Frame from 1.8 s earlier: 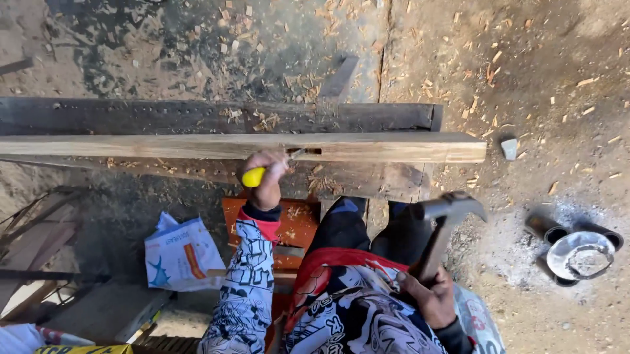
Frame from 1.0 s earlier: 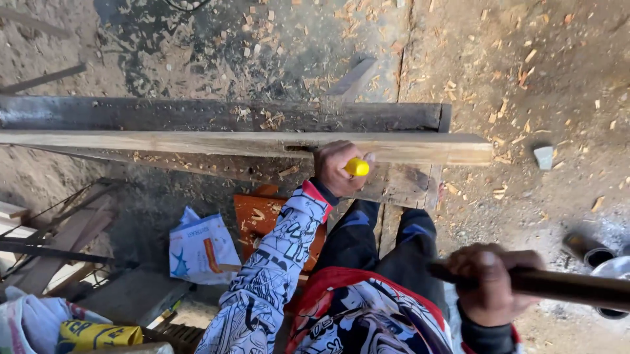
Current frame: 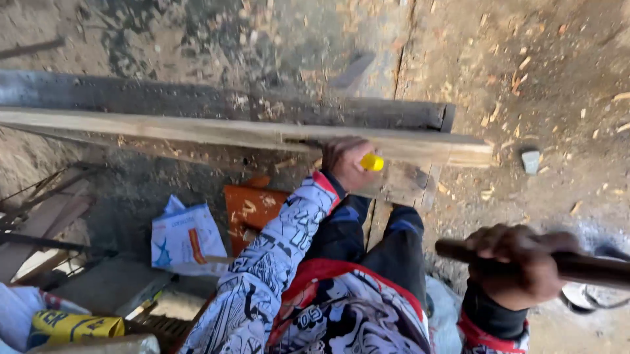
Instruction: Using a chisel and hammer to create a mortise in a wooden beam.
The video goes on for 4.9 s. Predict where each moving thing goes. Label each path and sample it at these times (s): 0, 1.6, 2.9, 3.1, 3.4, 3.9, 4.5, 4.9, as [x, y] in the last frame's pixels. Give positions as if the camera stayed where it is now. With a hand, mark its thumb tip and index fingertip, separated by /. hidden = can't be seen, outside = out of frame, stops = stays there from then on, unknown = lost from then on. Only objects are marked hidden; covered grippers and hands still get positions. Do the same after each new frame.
yellow-handled chisel: [364, 160] [352, 159] [428, 204] [428, 204] [428, 204] [407, 181] [322, 188] [442, 181]
claw hammer: [551, 264] [541, 262] [563, 158] [574, 182] [605, 167] [602, 159] [598, 162] [604, 161]
long light wooden beam: [246, 135] [246, 135] [409, 168] [370, 188] [282, 160] [267, 155] [284, 150] [294, 138]
left hand: [378, 162]/[373, 153] [367, 162]/[357, 159] unknown
right hand: [492, 246]/[484, 253] [437, 242]/[438, 243] [514, 183]/[521, 185] [533, 197]/[541, 197] [556, 178]/[566, 180] [551, 170]/[564, 173] [555, 166]/[566, 172] [557, 166]/[566, 173]

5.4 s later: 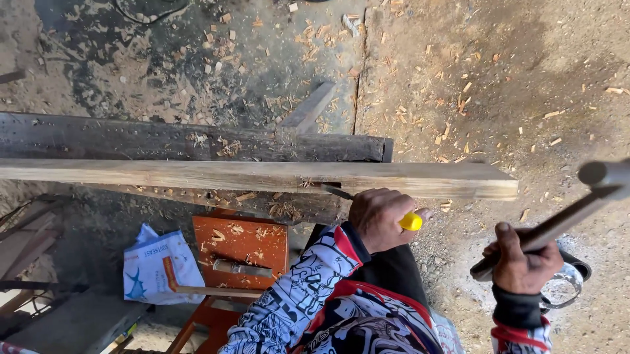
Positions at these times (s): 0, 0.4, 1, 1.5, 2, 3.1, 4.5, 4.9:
yellow-handled chisel: [396, 215] [388, 208] [387, 204] [381, 207] [372, 200] [372, 205] [363, 196] [367, 194]
claw hammer: [556, 224] [555, 250] [449, 249] [555, 296] [434, 244] [528, 254] [493, 260] [520, 256]
left hand: [429, 217]/[406, 214] [424, 209]/[399, 211] [422, 202]/[401, 207] [417, 205]/[397, 211] [417, 202]/[402, 200] [391, 200]/[382, 197] [406, 203]/[387, 202] [404, 193]/[387, 197]
right hand: [504, 227]/[508, 234] [500, 247]/[505, 259] [424, 269]/[432, 275] [534, 276]/[541, 293] [420, 273]/[430, 276] [446, 267]/[456, 265] [460, 268]/[440, 278] [464, 256]/[447, 267]

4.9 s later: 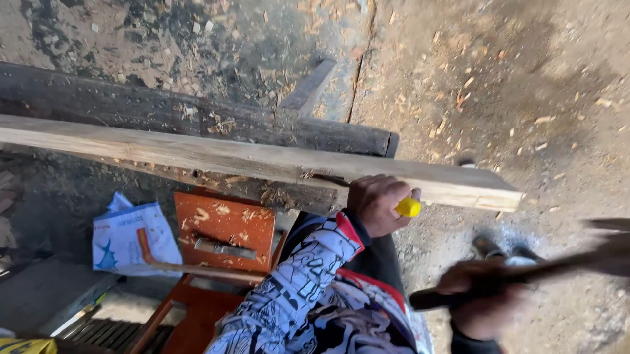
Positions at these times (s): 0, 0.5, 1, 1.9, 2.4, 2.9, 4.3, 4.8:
yellow-handled chisel: [394, 203] [391, 199] [348, 181] [376, 208] [379, 203] [377, 205] [380, 209] [378, 204]
claw hammer: [532, 273] [394, 277] [391, 233] [453, 268] [542, 296] [479, 259] [454, 254] [551, 280]
left hand: [419, 196]/[402, 199] [403, 197]/[397, 188] [392, 195]/[386, 188] [403, 203]/[379, 206] [405, 190]/[382, 200] [395, 203]/[380, 203] [414, 213]/[383, 209] [409, 200]/[383, 203]
right hand: [474, 266]/[453, 275] [426, 247]/[408, 260] [406, 249]/[388, 262] [453, 287]/[421, 289] [538, 328]/[483, 298] [461, 276]/[437, 287] [452, 270]/[420, 278] [556, 303]/[487, 284]

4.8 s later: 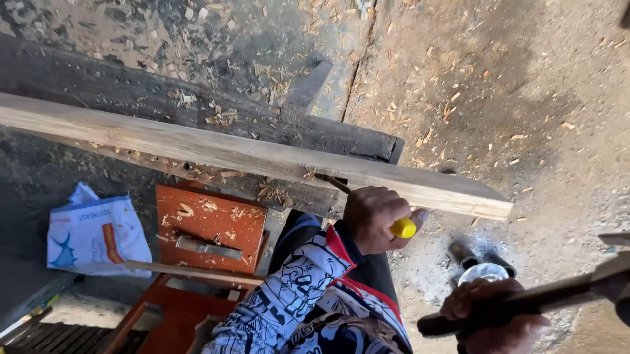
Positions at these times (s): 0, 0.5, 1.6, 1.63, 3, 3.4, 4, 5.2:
yellow-handled chisel: [392, 221] [390, 219] [358, 200] [387, 219] [259, 235] [264, 238] [349, 258] [324, 248]
claw hammer: [541, 300] [535, 334] [400, 255] [413, 258] outside outside outside outside
left hand: [423, 219]/[397, 220] [421, 219]/[398, 218] [409, 214]/[391, 212] [409, 215]/[392, 211] [286, 224]/[259, 181] [288, 229]/[268, 188] [367, 281]/[369, 269] [340, 276]/[324, 250]
right hand: [546, 322]/[481, 300] [435, 331]/[420, 330] [416, 268]/[405, 280] [413, 266]/[403, 279] outside outside outside outside

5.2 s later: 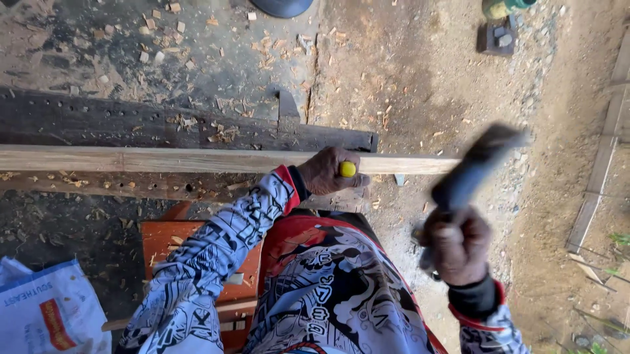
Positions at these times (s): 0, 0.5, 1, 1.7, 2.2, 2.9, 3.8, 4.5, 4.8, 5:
yellow-handled chisel: [346, 169] [344, 177] [360, 181] [371, 215] [362, 214] [358, 217] [357, 209] [346, 197] [380, 187] [339, 210]
claw hammer: [461, 197] [531, 263] [464, 253] [479, 260] [471, 268] [463, 269] [498, 310] [402, 239] [438, 227] [460, 242]
left hand: [366, 184]/[344, 176] [359, 193]/[342, 180] [385, 187]/[366, 183] [399, 227]/[380, 220] [384, 226]/[366, 220] [384, 228]/[366, 221] [366, 223]/[364, 213] [364, 211]/[363, 199] [396, 195]/[387, 190] [383, 210]/[369, 205]
right hand: [439, 224]/[432, 220] [427, 249]/[428, 247] [451, 259]/[432, 272] [440, 265]/[442, 266] [429, 276]/[437, 274] [422, 280]/[427, 278] [412, 284]/[414, 275] [396, 253]/[393, 262] [440, 241]/[417, 252] [455, 256]/[426, 257]

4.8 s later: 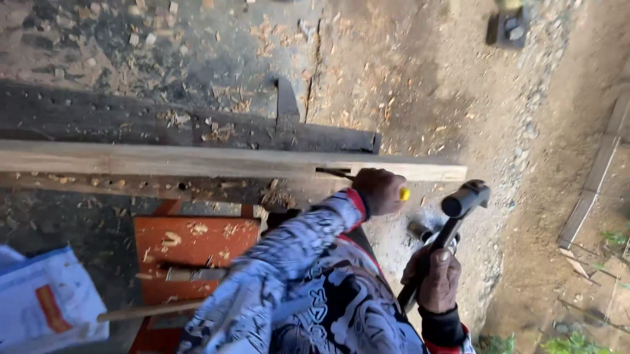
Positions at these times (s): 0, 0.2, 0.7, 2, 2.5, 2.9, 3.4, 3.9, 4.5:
yellow-handled chisel: [384, 188] [340, 218] [368, 220] [331, 190] [328, 189] [377, 184] [387, 215] [379, 206] [347, 213]
claw hammer: [443, 238] [465, 257] [457, 262] [384, 232] [380, 230] [478, 250] [456, 247] [438, 236] [419, 225]
left hand: [401, 198]/[391, 192] [386, 219]/[371, 214] [386, 228]/[371, 221] [366, 212]/[356, 202] [360, 213]/[352, 204] [398, 194]/[389, 190] [416, 220]/[396, 214] [405, 220]/[396, 209] [355, 219]/[353, 205]
right hand: [445, 256]/[419, 260] [459, 274]/[428, 267] [455, 285]/[429, 272] [389, 255]/[387, 254] [378, 247]/[383, 252] [478, 264]/[446, 261] [421, 252]/[424, 256] [389, 249]/[394, 254] [395, 240]/[401, 245]

